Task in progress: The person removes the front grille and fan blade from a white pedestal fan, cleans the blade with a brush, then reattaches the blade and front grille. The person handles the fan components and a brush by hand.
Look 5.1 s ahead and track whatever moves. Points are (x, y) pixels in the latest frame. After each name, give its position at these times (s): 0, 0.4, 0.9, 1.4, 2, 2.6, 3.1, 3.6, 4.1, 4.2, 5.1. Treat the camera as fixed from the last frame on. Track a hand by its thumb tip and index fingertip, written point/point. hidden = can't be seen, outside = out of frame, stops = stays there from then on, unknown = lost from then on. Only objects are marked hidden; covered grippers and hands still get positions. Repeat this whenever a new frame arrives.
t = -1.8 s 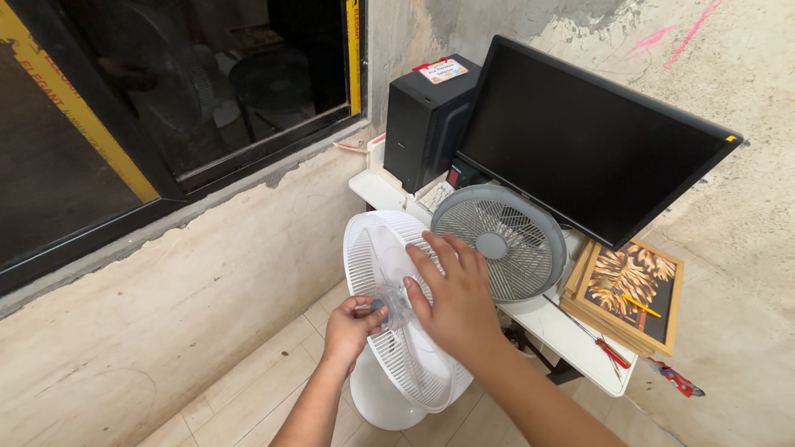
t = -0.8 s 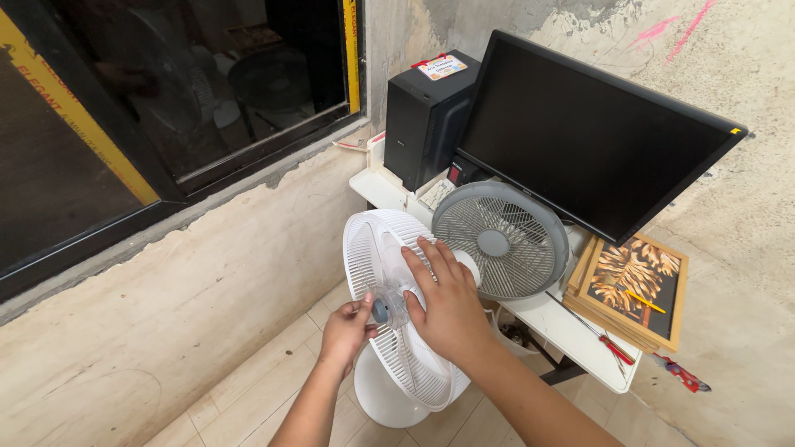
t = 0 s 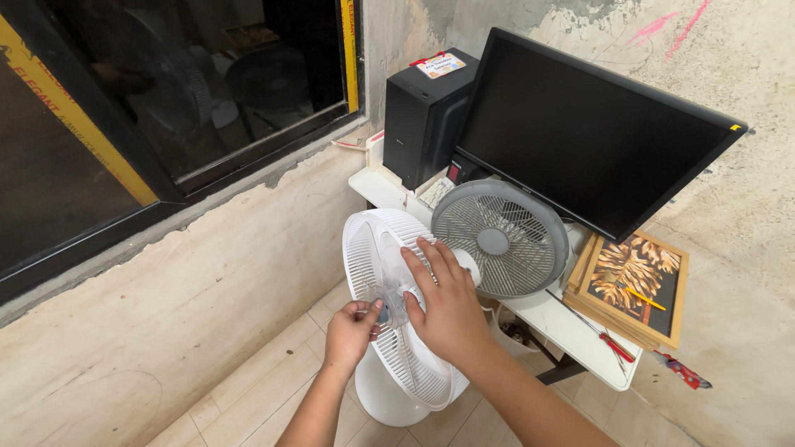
left hand: (381, 303)/(376, 310) (381, 312)/(363, 298) (374, 305)/(377, 310) (378, 318)/(373, 304) (380, 317)/(372, 306) (383, 325)/(369, 299) (364, 300)/(376, 330) (385, 323)/(377, 300) (375, 303)/(365, 306) (389, 319)/(369, 296) (382, 316)/(370, 302)
right hand: (410, 297)/(406, 251) (409, 298)/(407, 252) (402, 295)/(411, 250) (419, 284)/(411, 251) stops

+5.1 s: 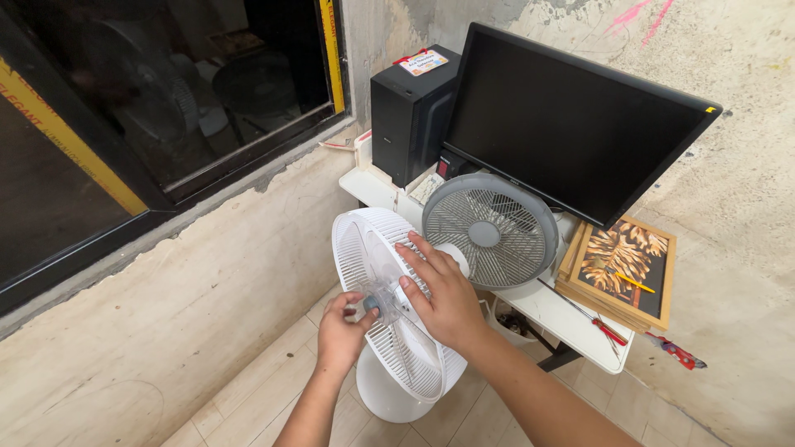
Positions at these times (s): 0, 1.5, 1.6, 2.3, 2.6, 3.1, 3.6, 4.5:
left hand: (375, 312)/(362, 299) (373, 303)/(364, 301) (372, 306)/(372, 321) (370, 305)/(371, 314) (374, 315)/(363, 301) (379, 310)/(365, 299) stops

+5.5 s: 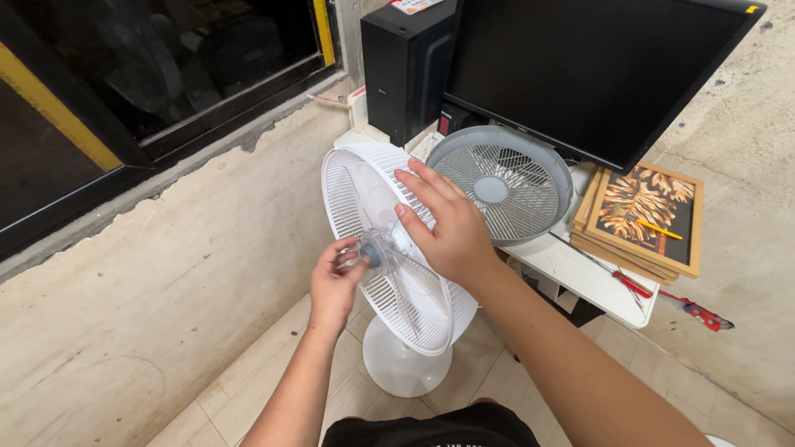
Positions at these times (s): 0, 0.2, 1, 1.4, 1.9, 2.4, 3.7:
left hand: (368, 260)/(357, 242) (378, 266)/(368, 246) (376, 261)/(363, 241) (374, 254)/(361, 243) (378, 259)/(364, 238) (375, 252)/(367, 248) (377, 275)/(369, 269)
right hand: (400, 209)/(398, 176) (400, 209)/(399, 176) (394, 213)/(392, 167) (396, 212)/(390, 162) (386, 284)/(374, 244) (407, 308)/(409, 295) (387, 266)/(394, 247)

